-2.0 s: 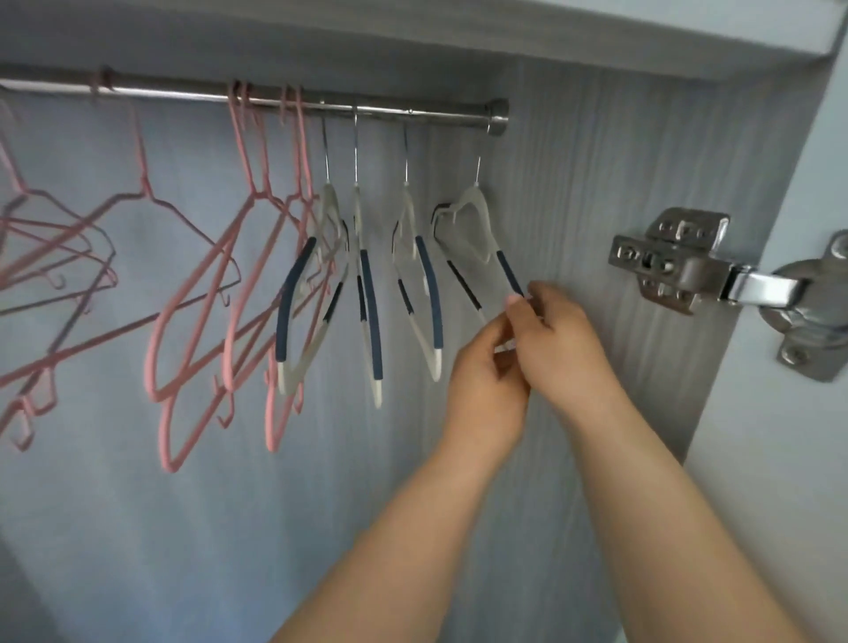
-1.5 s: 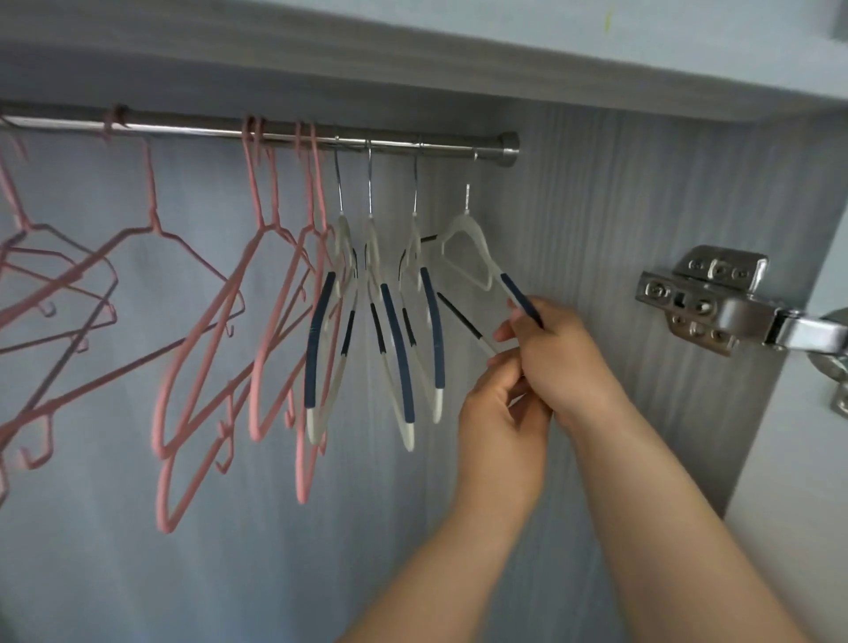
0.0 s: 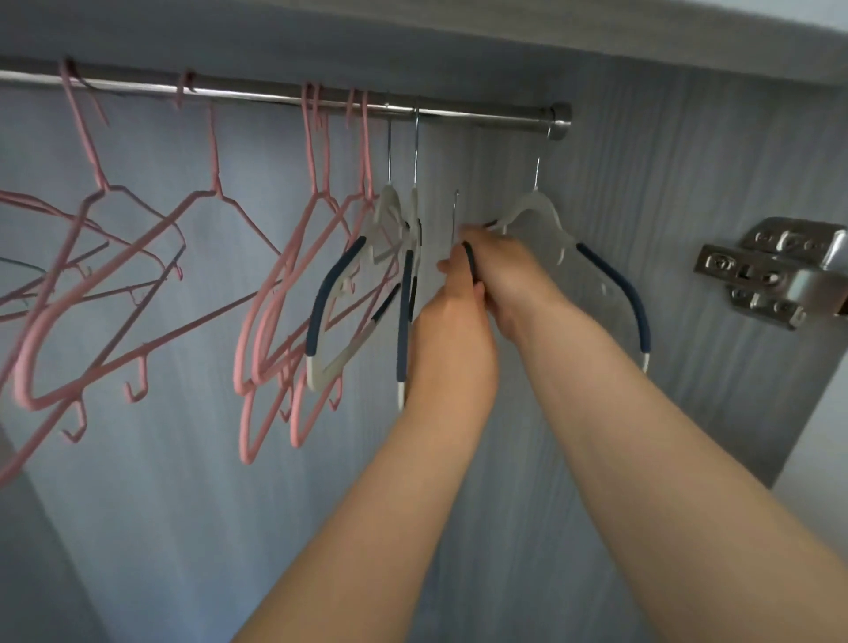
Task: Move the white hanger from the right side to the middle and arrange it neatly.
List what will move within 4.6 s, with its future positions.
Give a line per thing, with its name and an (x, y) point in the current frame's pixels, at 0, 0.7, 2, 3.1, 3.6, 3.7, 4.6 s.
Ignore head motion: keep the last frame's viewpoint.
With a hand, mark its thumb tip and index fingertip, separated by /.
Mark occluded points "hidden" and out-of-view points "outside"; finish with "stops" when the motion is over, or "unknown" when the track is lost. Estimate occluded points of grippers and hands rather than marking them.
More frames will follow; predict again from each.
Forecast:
white hanger with navy grips: (464, 272) (398, 514) (505, 408) (498, 226) (536, 278) stops
white hanger with navy grips: (409, 292) (409, 292) (409, 292) (409, 292) (432, 278) (454, 273) (496, 279)
white hanger with navy grips: (358, 285) (358, 285) (358, 285) (358, 285) (358, 285) (358, 285) (371, 266)
left hand: (469, 284)/(456, 230) (260, 492)/(278, 477) (557, 553)/(511, 455) (465, 440)/(454, 392) (430, 383)/(412, 311) (460, 381)/(445, 313) (351, 329)/(354, 284)
right hand: (455, 229)/(446, 256) (484, 507)/(500, 477) (505, 417)/(493, 446) (446, 193)/(444, 176) (432, 273)/(412, 268) (456, 274)/(436, 259) (376, 280)/(349, 267)

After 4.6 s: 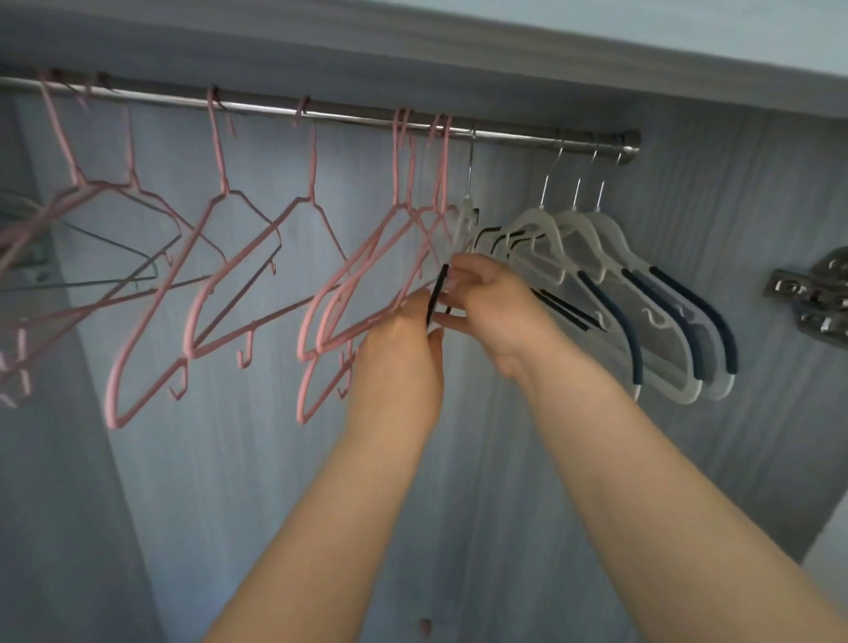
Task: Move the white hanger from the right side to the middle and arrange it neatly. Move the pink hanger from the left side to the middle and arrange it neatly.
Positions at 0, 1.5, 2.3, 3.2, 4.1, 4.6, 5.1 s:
white hanger with navy grips: (450, 272) (445, 513) (480, 547) (484, 319) (529, 286) stops
pink hanger: (378, 318) (378, 318) (378, 318) (378, 318) (435, 292) (471, 278) (489, 304)
pink hanger: (371, 285) (371, 285) (371, 285) (371, 285) (371, 285) (371, 285) (434, 278)
left hand: (429, 327)/(433, 287) (319, 535)/(338, 501) (465, 589)/(453, 551) (509, 466)/(513, 387) (429, 429)/(414, 367) (474, 391)/(472, 346) (466, 331)/(436, 275)
right hand: (449, 286)/(430, 272) (476, 416)/(485, 389) (484, 521)/(460, 516) (493, 317)/(497, 281) (430, 278)/(437, 242) (471, 284)/(449, 277) (475, 274)/(490, 224)

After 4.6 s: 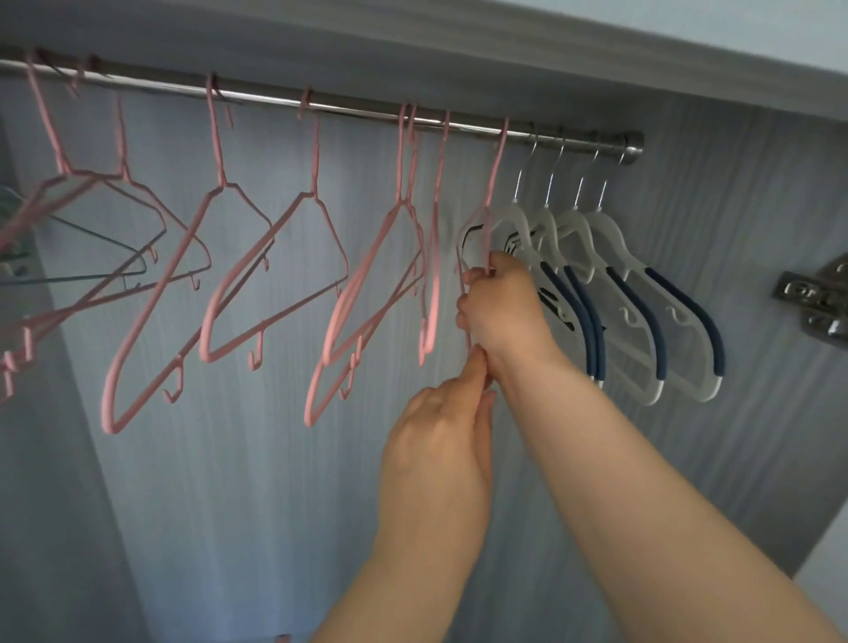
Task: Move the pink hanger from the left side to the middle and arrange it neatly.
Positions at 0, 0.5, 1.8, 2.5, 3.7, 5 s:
pink hanger: (480, 278) (500, 304) (492, 316) (492, 316) (492, 316) (489, 261)
pink hanger: (431, 278) (449, 278) (431, 484) (329, 568) (380, 415) (442, 259)
left hand: (487, 394)/(484, 347) (481, 333)/(450, 276) (368, 356)/(384, 326) (20, 601)/(74, 580) (387, 572)/(383, 481) (557, 369)/(450, 272)
right hand: (478, 284)/(456, 277) (486, 274)/(500, 224) (473, 397)/(454, 356) (444, 554)/(448, 578) (392, 424)/(371, 403) (499, 285)/(488, 271)

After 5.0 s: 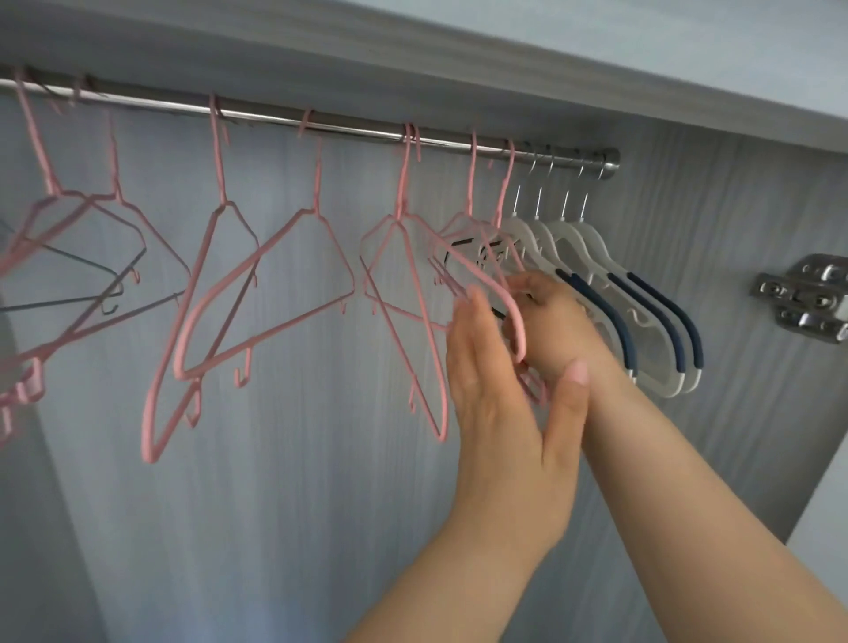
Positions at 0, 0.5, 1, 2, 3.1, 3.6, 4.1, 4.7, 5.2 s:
pink hanger: (504, 272) (534, 317) stops
pink hanger: (470, 272) (484, 292) (499, 314) stops
pink hanger: (437, 292) (437, 292) (431, 273) (420, 276) (431, 289) (444, 276) (432, 269) (407, 447) (357, 498)
pink hanger: (408, 318) (408, 318) (322, 312) (258, 254) (327, 338) stops
pink hanger: (272, 292) (272, 292) (272, 292) (217, 260) (168, 323) stops
pink hanger: (199, 331) (199, 331) (199, 331) (134, 298) (140, 282) stops
left hand: (596, 369)/(491, 285) (563, 313)/(495, 260) (396, 255)/(341, 236) (191, 231)/(122, 189) (416, 405)/(397, 363) (413, 430)/(390, 384) (423, 470)/(398, 415) (335, 451)/(285, 416) (208, 548)/(161, 512)

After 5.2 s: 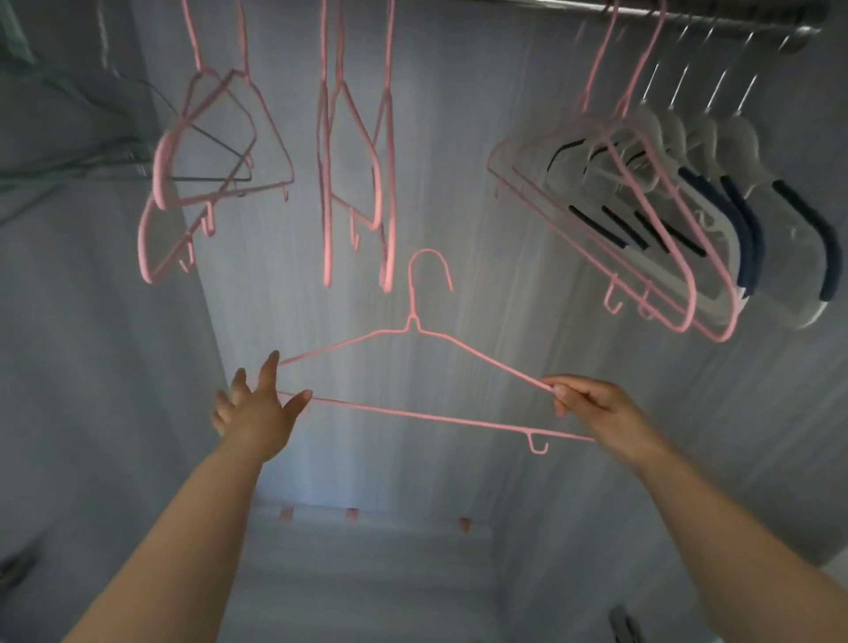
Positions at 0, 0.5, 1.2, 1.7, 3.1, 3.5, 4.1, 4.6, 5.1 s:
pink hanger: (424, 378) (402, 415) (472, 363) (507, 261) (503, 192) stops
pink hanger: (387, 186) (387, 186) (387, 186) (387, 186) (347, 169) (353, 179) (426, 165) (422, 197) (422, 197)
pink hanger: (355, 166) (355, 166) (355, 166) (355, 166) (355, 166) (355, 166) (355, 166) (313, 168) (308, 176)
pink hanger: (326, 186) (326, 186) (326, 186) (326, 186) (326, 186) (326, 186) (326, 186) (326, 186) (198, 112)
left hand: (306, 388)/(275, 355) (274, 457)/(289, 480) (474, 463)/(484, 430) (506, 375)/(517, 315) (304, 236)/(247, 154) (333, 280)/(348, 224) (438, 278)/(454, 201) (264, 236)/(199, 144) (215, 209)/(171, 140)
right hand: (555, 391)/(537, 388) (510, 400)/(514, 370) (465, 385)/(456, 383) (508, 238)/(483, 240) (367, 240)/(364, 139) (334, 168)/(368, 155) (460, 170)/(463, 139) (214, 93)/(283, 93) (252, 181)/(277, 141)

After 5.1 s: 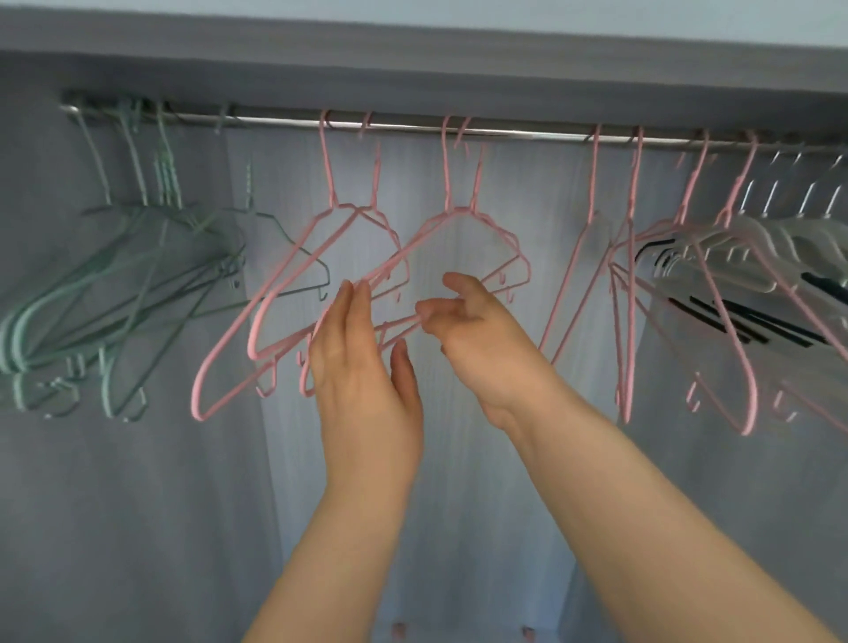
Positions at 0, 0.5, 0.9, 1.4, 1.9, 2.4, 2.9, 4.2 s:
pink hanger: (431, 292) (424, 285) (441, 242) (466, 300) (479, 380) (470, 534) (468, 536) (559, 290)
pink hanger: (411, 265) (451, 262) stops
left hand: (394, 344)/(361, 284) (338, 321)/(349, 302) (386, 179)/(399, 165) (424, 201)/(439, 186) (430, 315)/(451, 301) (341, 508)/(367, 496) (329, 576)/(327, 557) (590, 449)/(542, 334)
right hand: (425, 313)/(432, 271) (399, 314)/(416, 273) (428, 297)/(438, 270) (478, 345)/(479, 321) (512, 420)/(530, 397) (550, 522)/(568, 481) (562, 529)/(555, 550) (571, 317)/(544, 281)

